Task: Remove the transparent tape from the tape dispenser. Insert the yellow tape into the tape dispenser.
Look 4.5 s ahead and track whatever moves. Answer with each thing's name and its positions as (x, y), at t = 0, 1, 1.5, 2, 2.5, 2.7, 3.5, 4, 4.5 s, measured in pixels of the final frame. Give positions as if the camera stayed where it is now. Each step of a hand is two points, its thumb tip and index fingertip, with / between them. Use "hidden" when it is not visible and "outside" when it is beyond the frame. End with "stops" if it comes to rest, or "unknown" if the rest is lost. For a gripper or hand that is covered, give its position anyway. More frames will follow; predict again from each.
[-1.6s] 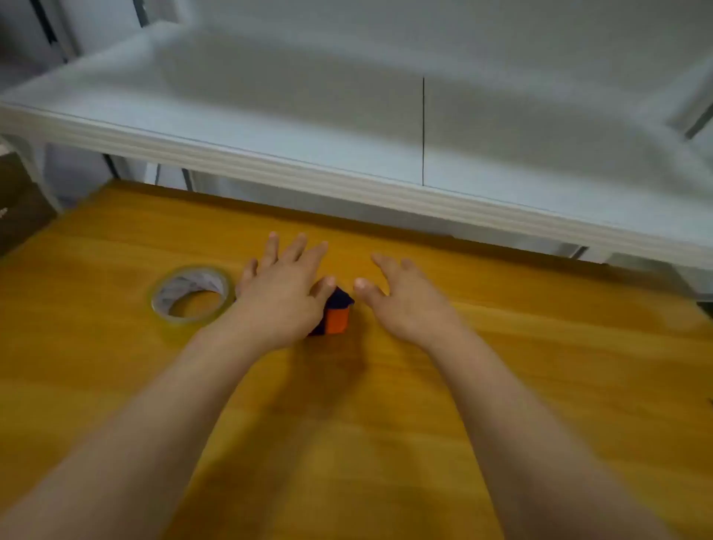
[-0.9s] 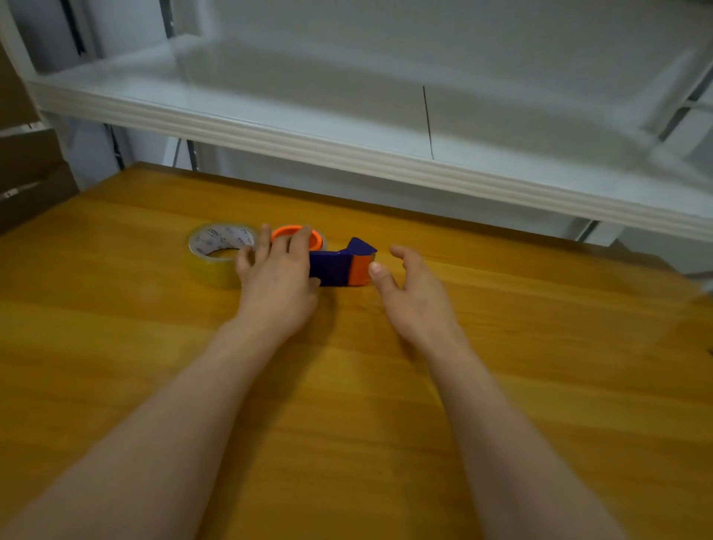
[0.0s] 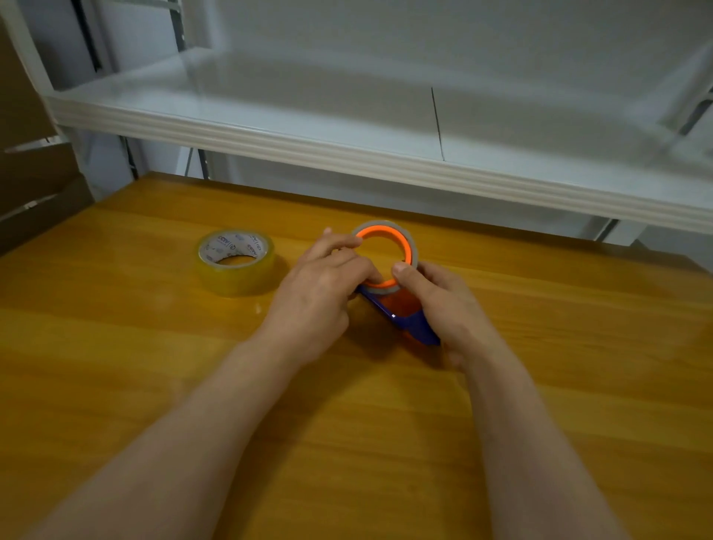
blue and orange tape dispenser: (392, 287) (377, 273) (371, 282) (388, 288) (386, 290) (380, 287) (350, 269) (343, 271) (344, 265)
transparent whitish tape roll: (383, 257) (396, 235) (402, 238) (408, 241) (412, 246) (416, 254) (442, 283) (455, 277) (496, 277)
left hand: (344, 290)/(374, 278) (387, 289)/(374, 273) (376, 296)/(379, 268) (387, 311)/(397, 275) (383, 304)/(388, 275) (376, 299)/(381, 273) (343, 285)/(350, 258) stops
right hand: (392, 260)/(391, 266) (407, 251)/(419, 237) (407, 243)/(416, 226) (394, 278)/(396, 253) (400, 275)/(396, 246) (400, 274)/(399, 242) (453, 300)/(435, 265) (427, 278)/(422, 255) (428, 282)/(442, 253)

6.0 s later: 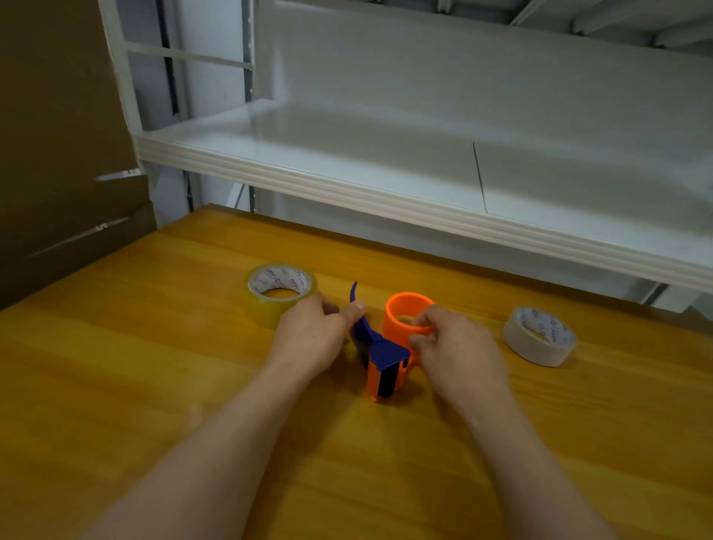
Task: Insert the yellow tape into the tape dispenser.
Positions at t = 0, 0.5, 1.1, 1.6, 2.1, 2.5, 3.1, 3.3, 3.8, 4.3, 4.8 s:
blue and orange tape dispenser: (389, 343) (418, 365) stops
yellow tape roll: (280, 293) (281, 288) (368, 252) (428, 297) (430, 302) (421, 293) (417, 288) (412, 286) (416, 287) (404, 290) (401, 284)
left hand: (363, 297)/(342, 316) (292, 309)/(282, 277) (374, 280)/(368, 267) (414, 317)/(403, 284) (420, 330)/(405, 277) (405, 304)/(413, 288) (413, 332)/(416, 295) (406, 314)/(409, 286) (417, 323)/(422, 288) (402, 301)/(408, 281) (402, 293)/(410, 278)
right hand: (411, 331)/(413, 319) (423, 329)/(431, 301) (434, 298)/(430, 285) (430, 300)/(420, 287) (437, 301)/(422, 293) (420, 306)/(409, 276) (423, 302)/(413, 270) (418, 313)/(409, 267) (426, 302)/(418, 268) (417, 304)/(407, 265) (413, 305)/(409, 259)

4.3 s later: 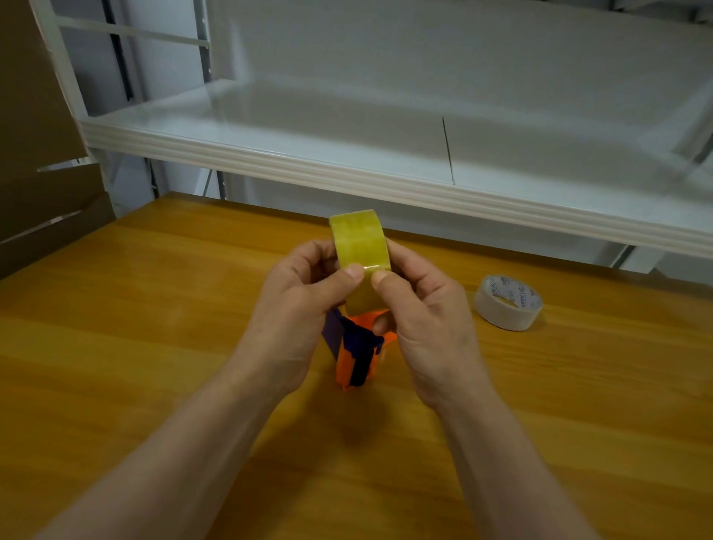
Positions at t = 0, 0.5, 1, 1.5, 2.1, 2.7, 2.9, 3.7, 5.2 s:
left hand: (359, 271)/(366, 251) (359, 263)/(368, 248) (385, 293)/(387, 253) (337, 242)/(356, 245) (353, 242)/(357, 269) (346, 242)/(357, 268) (352, 240)/(362, 266) (378, 270)/(377, 275) (353, 285)/(378, 258)
right hand: (376, 273)/(364, 235) (372, 275)/(365, 228) (385, 266)/(374, 236) (367, 279)/(360, 235) (374, 269)/(365, 239) (371, 274)/(365, 234) (375, 268)/(364, 248) (387, 260)/(378, 247) (387, 264)/(376, 250)

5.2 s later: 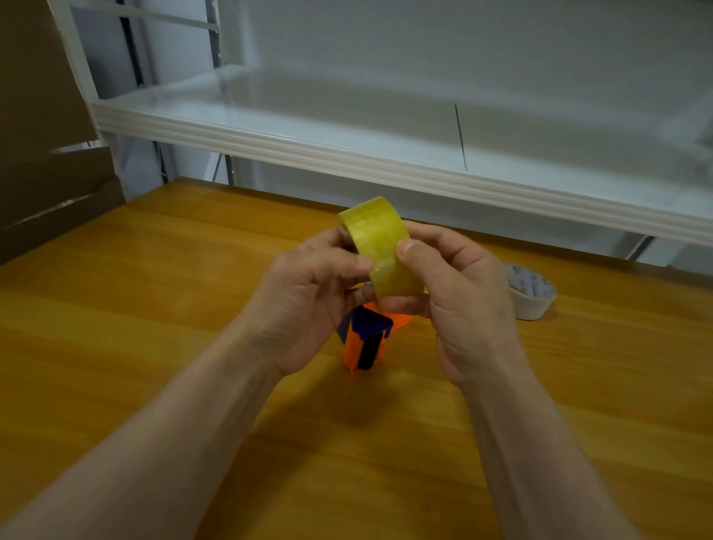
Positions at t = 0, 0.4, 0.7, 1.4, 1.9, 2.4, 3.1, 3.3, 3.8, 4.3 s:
left hand: (364, 264)/(389, 239) (388, 301)/(401, 243) (387, 279)/(398, 241) (367, 257)/(381, 242) (373, 266)/(385, 241) (370, 252)/(387, 240) (353, 232)/(384, 240) (370, 248)/(390, 239) (387, 284)/(393, 241) (378, 279)/(380, 238)
right hand: (399, 243)/(387, 228) (404, 238)/(398, 228) (408, 231)/(404, 226) (392, 263)/(388, 215) (392, 260)/(393, 225) (390, 252)/(389, 233) (394, 251)/(387, 232) (394, 251)/(389, 235) (398, 242)/(396, 240) (393, 249)/(389, 229)

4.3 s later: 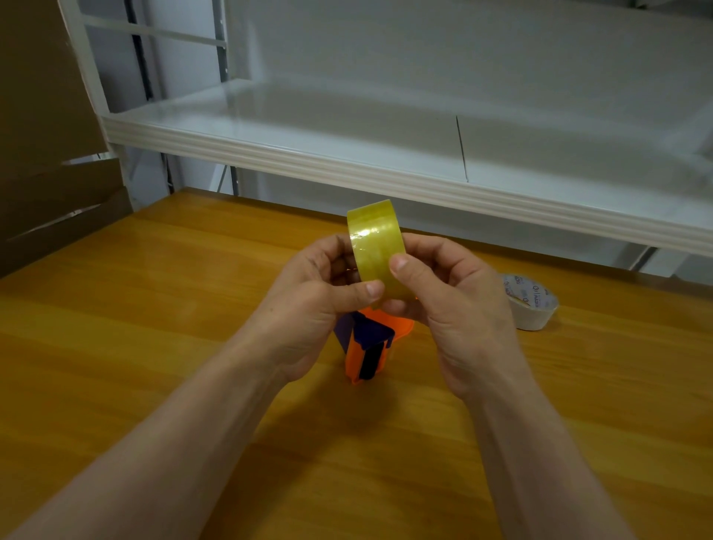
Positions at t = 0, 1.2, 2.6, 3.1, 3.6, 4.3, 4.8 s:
left hand: (380, 290)/(383, 249) (375, 244)/(353, 212) (363, 242)/(356, 228) (342, 240)/(343, 247) (350, 240)/(349, 250) (361, 246)/(356, 245) (346, 246)/(351, 244)
right hand: (395, 260)/(391, 240) (404, 257)/(404, 237) (395, 259)/(397, 243) (380, 270)/(382, 250) (384, 263)/(388, 248) (384, 264)/(390, 248) (379, 263)/(381, 251)

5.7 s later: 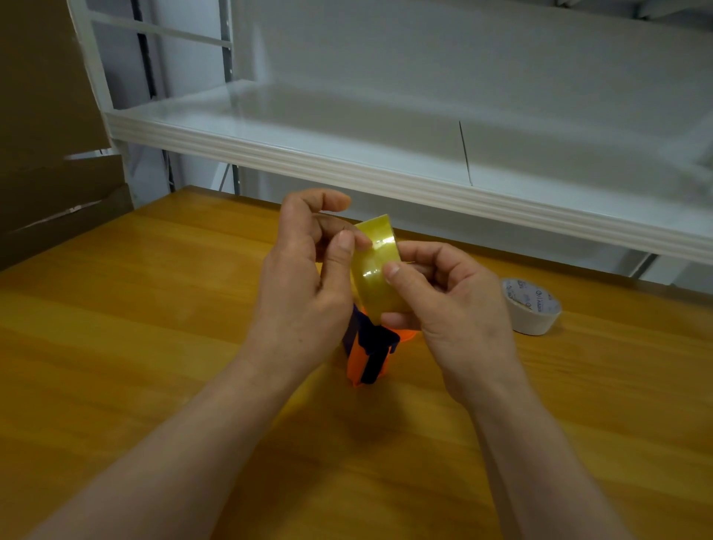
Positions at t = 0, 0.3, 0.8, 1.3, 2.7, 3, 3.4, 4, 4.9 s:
blue and orange tape dispenser: (373, 341) (373, 341) (373, 341) (373, 341) (385, 328) (384, 325) (386, 326) (382, 359) (377, 359)
yellow tape roll: (377, 267) (373, 265) (375, 266) (381, 269) (458, 272) (460, 271) (464, 276) (452, 276) (391, 257)
left hand: (356, 232)/(349, 200) (373, 246)/(353, 205) (365, 245)/(351, 209) (371, 243)/(351, 209) (398, 357)/(365, 271) (394, 309)/(344, 277) (372, 308)/(351, 330) (363, 286)/(365, 256) (396, 271)/(394, 232)
right hand: (386, 264)/(386, 249) (379, 267)/(383, 246) (376, 266)/(392, 229) (386, 262)/(395, 222) (483, 235)/(485, 231) (483, 237)/(483, 233) (479, 243)/(476, 240) (472, 241)/(467, 238) (412, 245)/(404, 233)

